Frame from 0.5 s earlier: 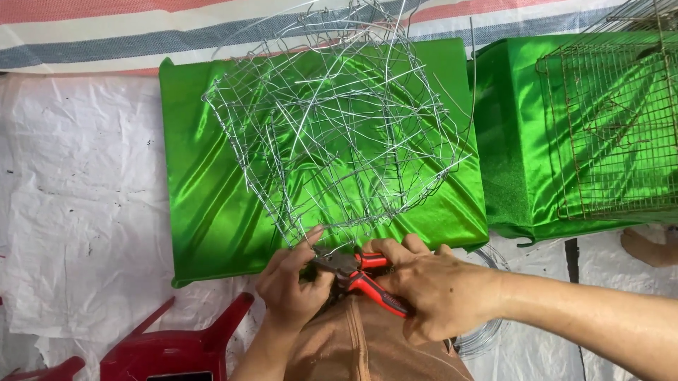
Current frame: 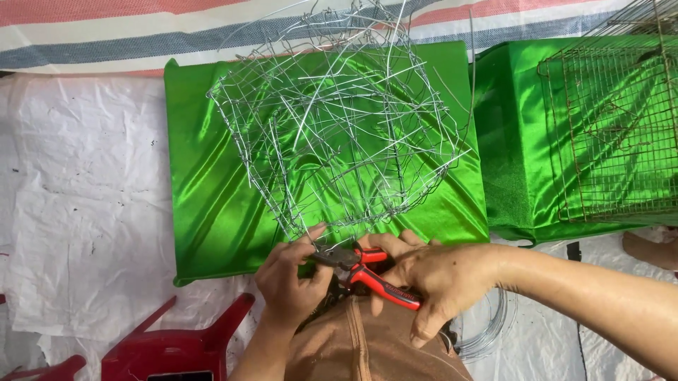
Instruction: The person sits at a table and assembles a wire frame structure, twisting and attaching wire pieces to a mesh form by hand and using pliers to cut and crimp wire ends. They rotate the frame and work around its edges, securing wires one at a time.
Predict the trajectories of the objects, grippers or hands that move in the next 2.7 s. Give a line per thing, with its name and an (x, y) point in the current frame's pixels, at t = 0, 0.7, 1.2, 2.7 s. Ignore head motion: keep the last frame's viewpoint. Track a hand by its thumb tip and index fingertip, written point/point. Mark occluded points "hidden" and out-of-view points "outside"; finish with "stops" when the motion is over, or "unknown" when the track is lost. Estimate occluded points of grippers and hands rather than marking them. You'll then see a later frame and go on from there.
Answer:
red-handled pliers: (358, 271) (358, 278) (352, 284) (382, 289)
left hand: (321, 247)/(312, 247) (316, 239)/(304, 247) (338, 251)/(320, 235) (318, 245)/(324, 237)
right hand: (428, 344)/(386, 316) (409, 332)/(374, 314) (385, 352)/(391, 349) (402, 361)/(379, 342)

